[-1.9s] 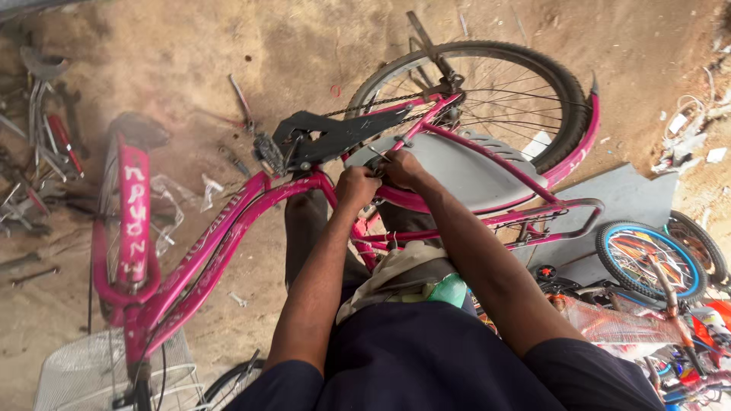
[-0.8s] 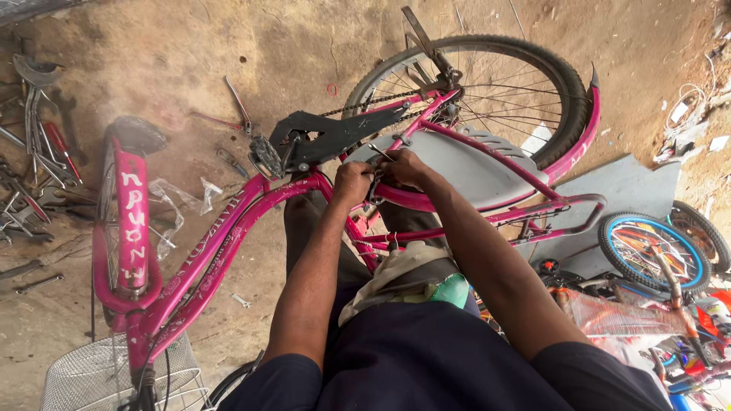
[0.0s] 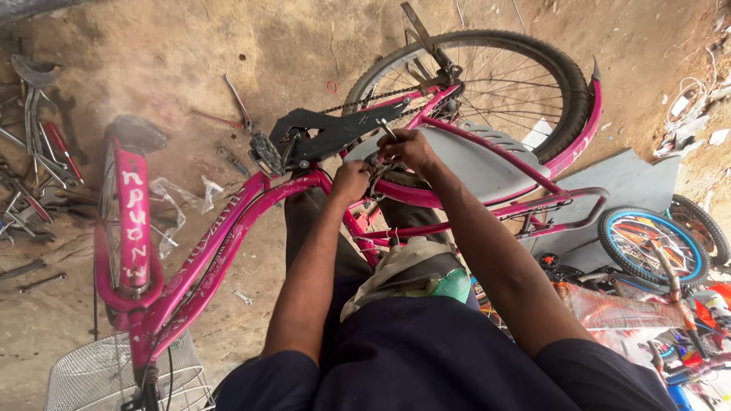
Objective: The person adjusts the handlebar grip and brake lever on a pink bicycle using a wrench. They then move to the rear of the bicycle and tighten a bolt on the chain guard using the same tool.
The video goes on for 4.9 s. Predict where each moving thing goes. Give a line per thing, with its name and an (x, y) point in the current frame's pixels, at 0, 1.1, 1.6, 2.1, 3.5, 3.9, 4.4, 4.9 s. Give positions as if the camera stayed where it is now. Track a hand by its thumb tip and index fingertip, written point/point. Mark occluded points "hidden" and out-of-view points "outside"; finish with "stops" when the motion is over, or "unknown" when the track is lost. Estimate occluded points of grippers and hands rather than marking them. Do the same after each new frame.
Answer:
small metal wrench: (388, 131) (386, 142) (381, 155) (393, 128) (389, 127) (386, 143) (373, 147) (379, 150)
left hand: (367, 173)/(368, 170) (372, 166)/(377, 165) (380, 169)/(380, 161) (379, 170)/(378, 160) (371, 152)/(377, 161) (371, 152)/(377, 157) (379, 163)/(376, 158) (380, 167)/(375, 156)
right hand: (386, 151)/(380, 148) (384, 161)/(382, 163) (381, 167)/(378, 159) (393, 136)/(394, 137) (385, 130)/(385, 139) (378, 157)/(377, 156) (381, 150)/(379, 148) (385, 158)/(383, 152)

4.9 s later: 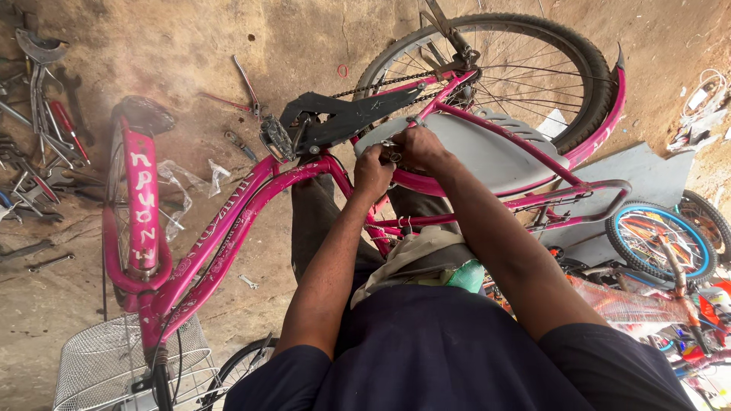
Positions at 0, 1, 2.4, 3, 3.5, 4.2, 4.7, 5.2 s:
small metal wrench: (392, 145) (399, 136) (394, 144) (393, 146) (396, 143) (397, 131) (399, 139) (391, 146)
left hand: (392, 163)/(388, 151) (395, 167)/(390, 159) (394, 152)/(391, 151) (385, 160)/(387, 156) (388, 160)/(390, 156) (386, 153)/(388, 145) (390, 145)/(388, 143) (384, 144)/(386, 141)
right hand: (397, 154)/(395, 147) (406, 153)/(399, 153) (398, 153)/(394, 145) (399, 154)/(402, 150) (398, 155)/(406, 155) (396, 143)/(400, 139) (399, 149)/(401, 143) (391, 168)/(396, 159)

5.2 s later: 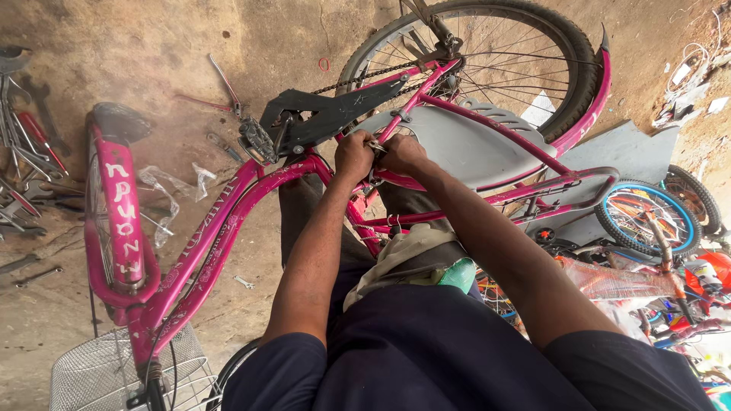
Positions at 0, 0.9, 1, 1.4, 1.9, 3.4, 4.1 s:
small metal wrench: (378, 146) (388, 132) (404, 116) (384, 142) (383, 141) (382, 139) (376, 121)
right hand: (380, 168)/(385, 158) (395, 132)/(398, 135) (399, 131)/(401, 132) (386, 160)/(387, 148) (386, 154)/(388, 147) (386, 135)/(389, 133) (380, 140)/(380, 136)

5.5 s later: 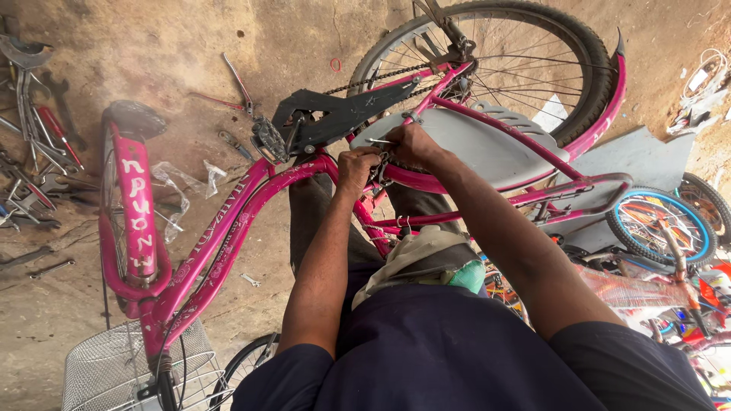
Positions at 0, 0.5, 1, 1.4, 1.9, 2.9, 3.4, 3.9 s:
small metal wrench: (380, 142) (384, 131) (383, 127) (387, 124) (384, 128) (404, 120) (393, 136) (398, 128)
left hand: (376, 157)/(380, 149) (380, 155)/(374, 151) (399, 162)/(384, 161) (386, 153)/(382, 159) (372, 128)/(366, 133) (378, 151)/(378, 148) (392, 144)/(392, 139) (362, 154)/(365, 149)
right hand: (392, 148)/(387, 147) (394, 143)/(387, 141) (389, 145)/(382, 139) (391, 136)/(385, 135) (394, 127)/(388, 122) (401, 133)/(403, 127) (394, 155)/(394, 151) (398, 146)/(396, 140)

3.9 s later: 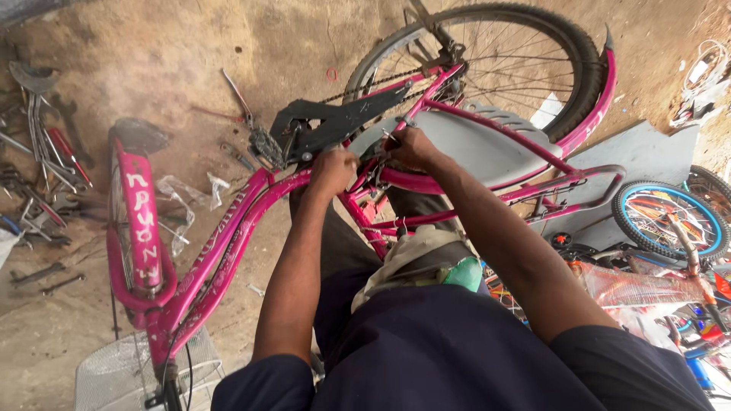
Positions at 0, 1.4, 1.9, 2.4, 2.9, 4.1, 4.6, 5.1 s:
small metal wrench: (391, 136) (384, 148) (422, 108) (384, 141) (387, 139) (410, 149) (393, 147) (383, 148)
left hand: (355, 163)/(358, 159) (381, 151)/(380, 148) (381, 161)/(381, 157) (377, 143)/(381, 142) (374, 147)/(374, 145) (371, 136)/(370, 142) (367, 139)/(376, 150) (370, 162)/(366, 158)
right hand: (391, 154)/(390, 148) (393, 159)/(396, 156) (411, 126)/(423, 128) (389, 150)/(391, 148) (384, 162)/(386, 153) (424, 165)/(417, 162) (399, 160)/(400, 154) (391, 161)/(388, 159)

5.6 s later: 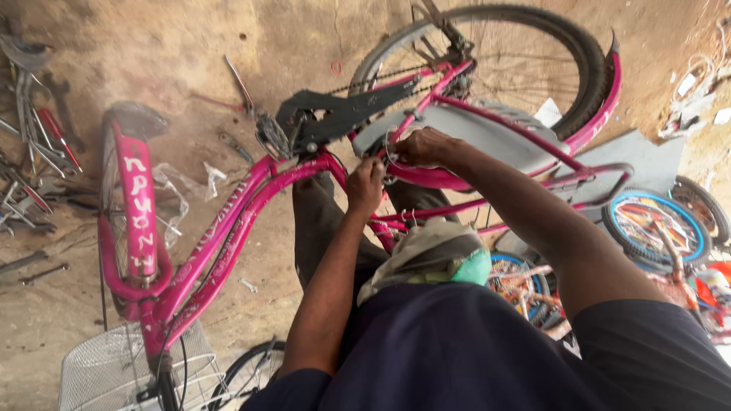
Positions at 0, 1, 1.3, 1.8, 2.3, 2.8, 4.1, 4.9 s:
left hand: (381, 162)/(381, 161) (389, 164)/(382, 152) (390, 165)/(382, 152) (389, 163)/(379, 161) (389, 164)/(382, 159) (385, 162)/(379, 153) (391, 158)/(382, 150) (392, 159)/(391, 145)
right hand: (399, 157)/(392, 155) (395, 164)/(396, 161) (393, 155)/(400, 155) (396, 157)/(400, 150) (396, 161)/(400, 145) (388, 159)/(392, 153) (372, 172)/(371, 163) (410, 151)/(397, 146)

